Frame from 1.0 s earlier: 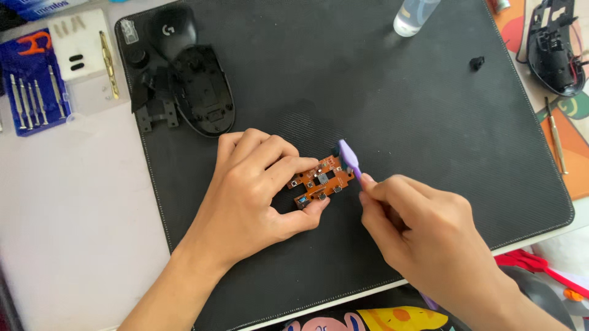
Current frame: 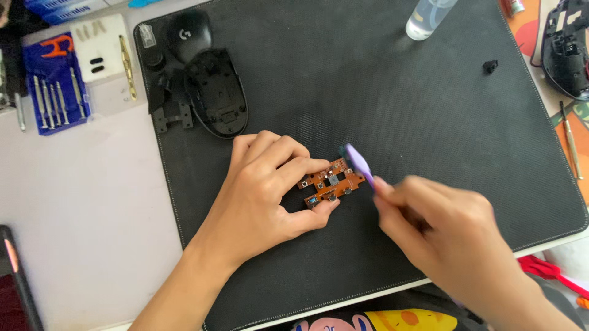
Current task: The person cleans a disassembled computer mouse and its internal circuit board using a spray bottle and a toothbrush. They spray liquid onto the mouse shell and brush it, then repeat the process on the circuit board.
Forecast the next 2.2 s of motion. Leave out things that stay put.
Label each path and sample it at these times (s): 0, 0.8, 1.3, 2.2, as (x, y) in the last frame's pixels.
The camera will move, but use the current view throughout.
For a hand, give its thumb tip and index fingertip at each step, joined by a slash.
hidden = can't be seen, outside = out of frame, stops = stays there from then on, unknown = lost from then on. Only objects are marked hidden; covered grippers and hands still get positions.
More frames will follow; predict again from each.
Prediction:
purple toothbrush: (373, 182) (394, 196) (392, 198) (377, 192)
right hand: (377, 203)/(400, 221) (402, 220)/(432, 242) (405, 220)/(430, 241) (387, 211)/(400, 224)

